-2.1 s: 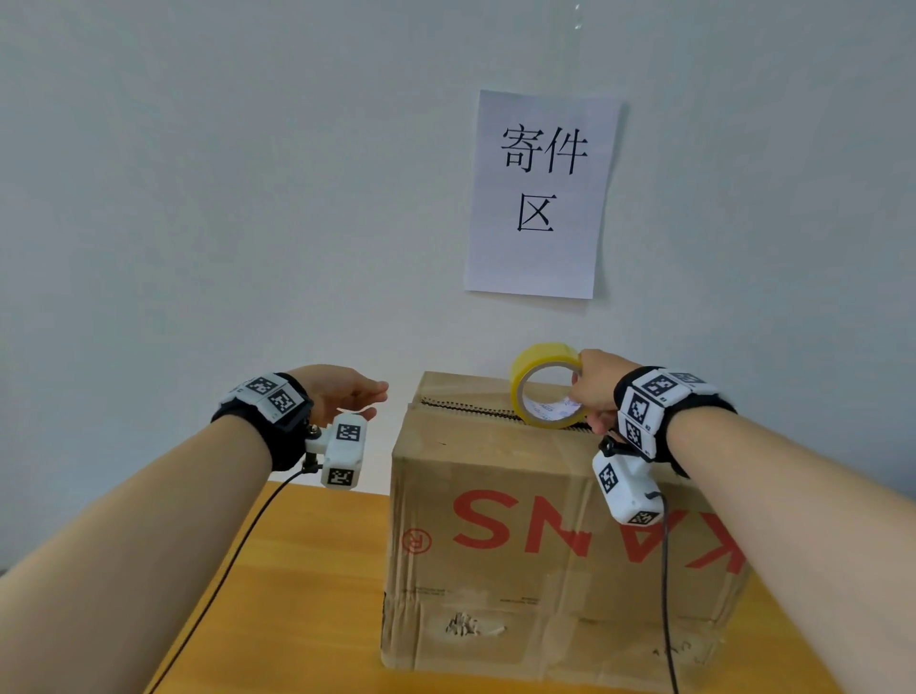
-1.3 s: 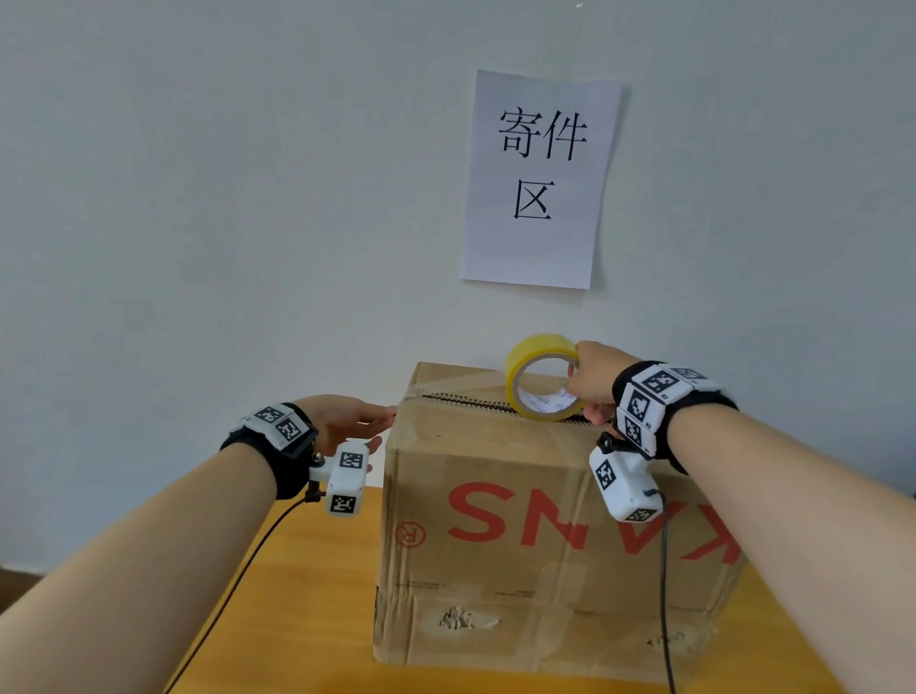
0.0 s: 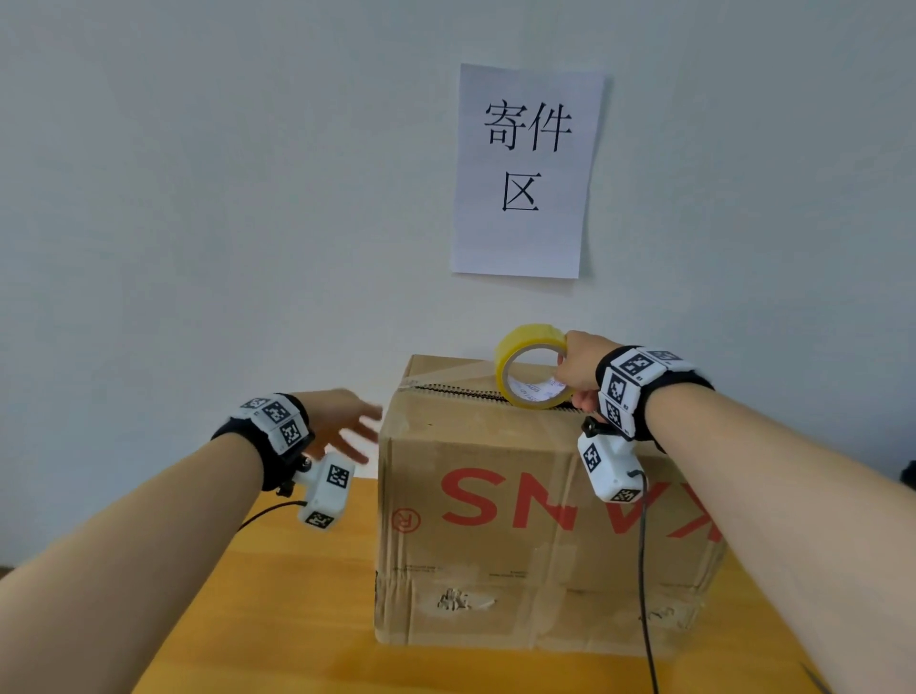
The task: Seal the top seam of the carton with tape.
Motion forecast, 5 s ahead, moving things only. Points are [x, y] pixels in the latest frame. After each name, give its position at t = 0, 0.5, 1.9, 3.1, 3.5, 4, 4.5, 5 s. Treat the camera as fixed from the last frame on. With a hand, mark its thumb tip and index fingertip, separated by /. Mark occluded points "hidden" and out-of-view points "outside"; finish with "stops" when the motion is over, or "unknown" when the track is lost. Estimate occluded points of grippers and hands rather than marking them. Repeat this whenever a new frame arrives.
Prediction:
yellow tape roll: [532, 366] [534, 366] [521, 359] [450, 375] [451, 375] [452, 377] [492, 378] [543, 383]
left hand: [387, 412]/[382, 432] [427, 348]/[429, 380] [485, 377]/[453, 392] [439, 386]/[406, 406] [412, 404]/[396, 421] [452, 393]/[403, 431] [462, 378]/[406, 406] [428, 400]/[394, 427]
right hand: [567, 372]/[568, 373] [568, 371]/[570, 373] [535, 369]/[559, 375] [464, 381]/[487, 407] [470, 386]/[494, 394] [480, 387]/[495, 395] [524, 375]/[534, 361] [578, 371]/[579, 351]

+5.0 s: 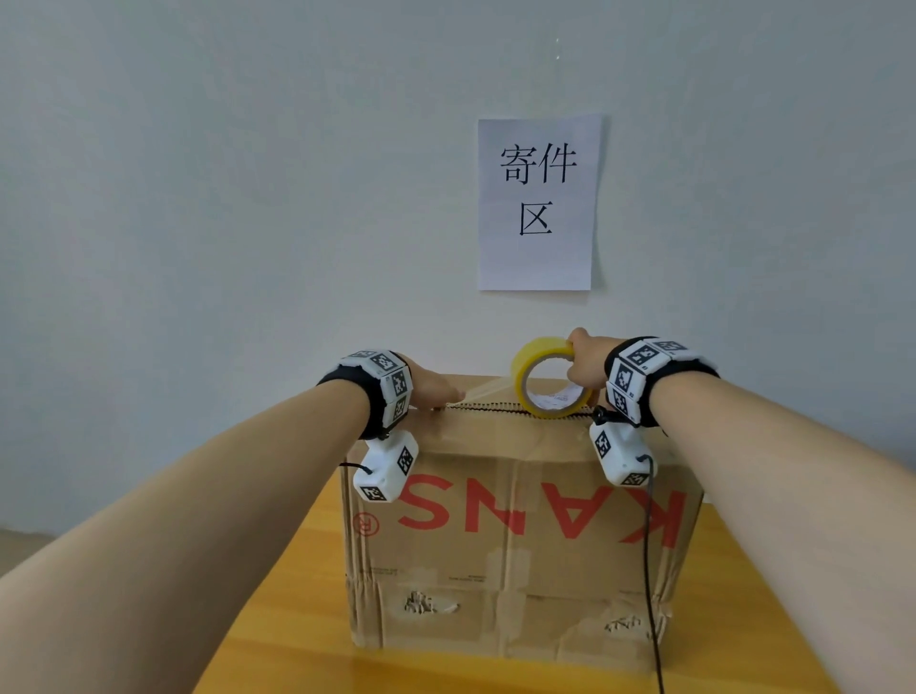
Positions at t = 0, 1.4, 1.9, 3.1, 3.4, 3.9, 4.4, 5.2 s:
yellow tape roll: [551, 378] [546, 374] [543, 375] [525, 366] [556, 362] [603, 375] [592, 352] [597, 371]
left hand: [454, 391]/[428, 416] [486, 409]/[452, 413] [504, 407]/[482, 419] [484, 405]/[457, 415] [486, 403]/[456, 417] [487, 407]/[470, 399] [535, 422]/[495, 403] [568, 417]/[512, 395]
right hand: [579, 366]/[582, 351] [576, 369]/[581, 346] [562, 363]/[561, 339] [555, 358]/[564, 363] [583, 357]/[590, 360] [629, 368]/[636, 358] [621, 342]/[628, 330] [631, 383]/[643, 374]

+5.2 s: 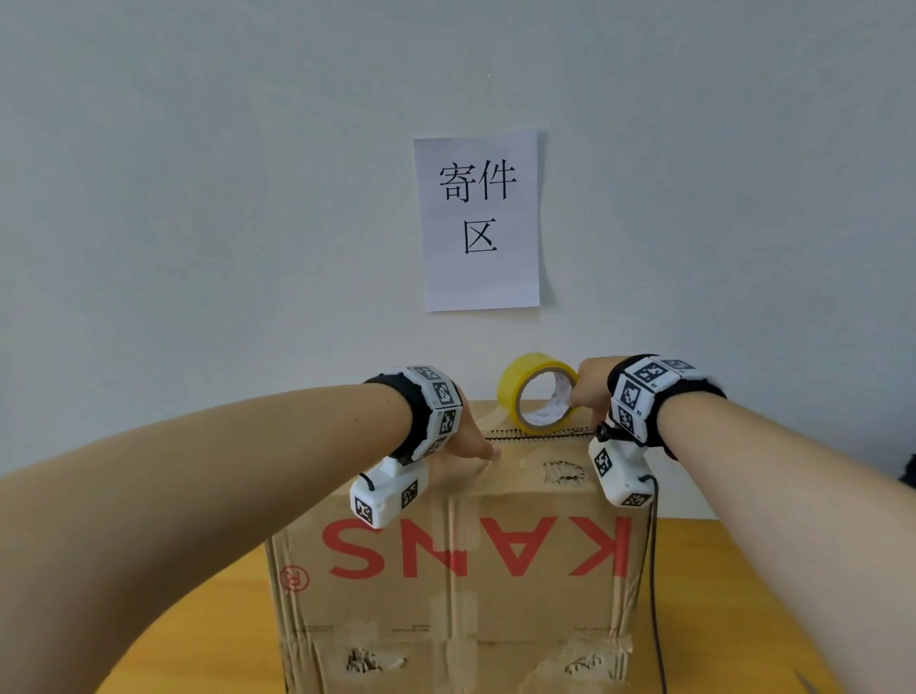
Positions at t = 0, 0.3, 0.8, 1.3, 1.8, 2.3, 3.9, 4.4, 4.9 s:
yellow tape roll: [538, 393] [536, 394] [511, 399] [478, 407] [483, 407] [488, 407] [577, 408] [573, 408] [569, 412]
left hand: [501, 448]/[448, 426] [520, 446]/[462, 424] [505, 439]/[458, 427] [479, 428]/[444, 449] [449, 441]/[430, 446] [461, 441]/[436, 446] [448, 444]/[429, 456] [452, 435]/[475, 425] [465, 480]/[467, 444]
right hand: [575, 404]/[583, 395] [563, 410]/[588, 408] [567, 451]/[594, 450] [545, 464]/[571, 458] [513, 411]/[541, 391] [521, 398]/[529, 403] [602, 388]/[605, 383] [603, 388]/[601, 385] [593, 382]/[581, 383]

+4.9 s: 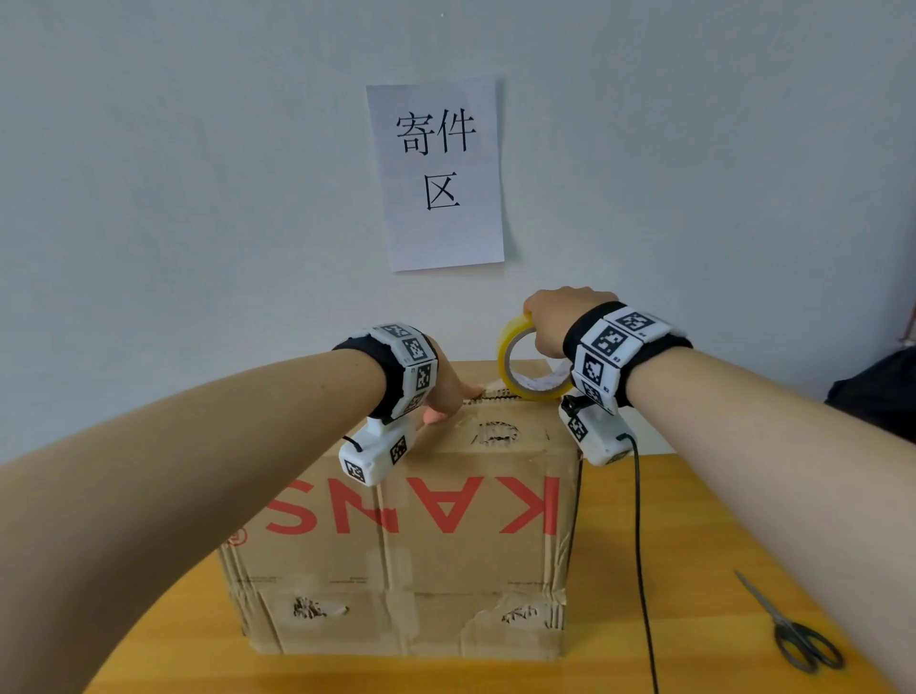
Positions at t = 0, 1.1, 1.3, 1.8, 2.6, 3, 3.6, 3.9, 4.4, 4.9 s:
yellow tape roll: [537, 358] [532, 359] [534, 359] [534, 358] [527, 357] [533, 359] [587, 363] [584, 361] [576, 358] [571, 357]
left hand: [441, 427]/[440, 395] [458, 392]/[484, 391] [459, 410]/[436, 403] [343, 406]/[326, 414] [464, 407]/[480, 418] [496, 393]/[486, 398] [474, 394]/[490, 394] [478, 397]/[501, 384] [510, 399]/[529, 391] [510, 384]/[521, 383]
right hand: [558, 328]/[547, 330] [556, 340]/[534, 309] [558, 344]/[541, 320] [556, 343]/[540, 321] [551, 357]/[542, 328] [562, 358]/[562, 362] [614, 345]/[617, 353] [618, 344]/[616, 340] [610, 362]/[609, 355] [603, 366]/[608, 373]

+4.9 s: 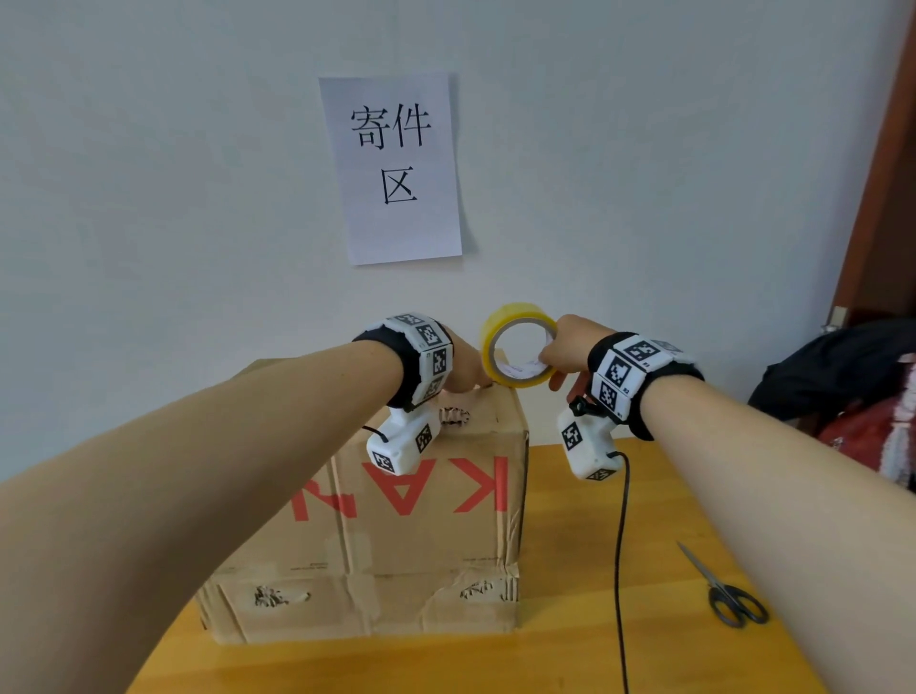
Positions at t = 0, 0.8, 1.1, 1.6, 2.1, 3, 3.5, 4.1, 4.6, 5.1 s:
yellow tape roll: [521, 345] [514, 345] [510, 345] [515, 344] [525, 345] [571, 380] [551, 393] [485, 397] [505, 401] [514, 421]
left hand: [461, 371]/[474, 370] [381, 378]/[337, 386] [379, 380]/[342, 387] [484, 390]/[472, 387] [502, 368]/[482, 395] [509, 361]/[490, 386] [502, 375]/[483, 391] [435, 382]/[431, 381] [440, 386]/[430, 387] [438, 388]/[426, 388]
right hand: [550, 352]/[555, 359] [544, 350]/[549, 359] [541, 347]/[546, 355] [548, 351]/[551, 356] [544, 362]/[547, 369] [601, 378]/[602, 391] [577, 404]/[576, 409] [517, 403]/[518, 397] [533, 412]/[529, 407] [538, 427]/[537, 423]

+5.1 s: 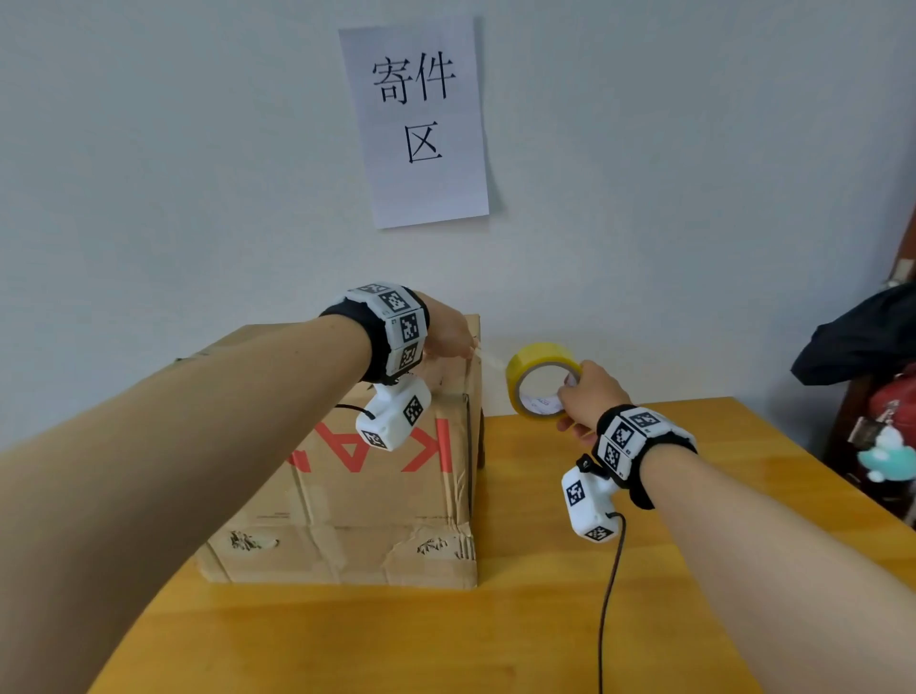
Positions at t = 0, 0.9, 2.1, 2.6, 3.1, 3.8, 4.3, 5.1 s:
yellow tape roll: [544, 381] [513, 388] [522, 406] stops
black-handled scissors: hidden hidden [746, 532] [696, 532] [667, 535] [603, 584] [588, 434] [627, 365]
left hand: [467, 346]/[455, 348] [466, 356]/[462, 345] [662, 472]/[673, 494] [629, 473]/[639, 492] [611, 487]/[622, 503] [589, 472]/[608, 487] [595, 429]/[580, 438] [578, 311]/[576, 318]
right hand: [568, 387]/[567, 383] [539, 401]/[547, 388] [744, 565]/[746, 523] [713, 554]/[720, 532] [670, 551]/[694, 554] [637, 569]/[621, 551] [606, 385]/[597, 369] [608, 351]/[617, 374]

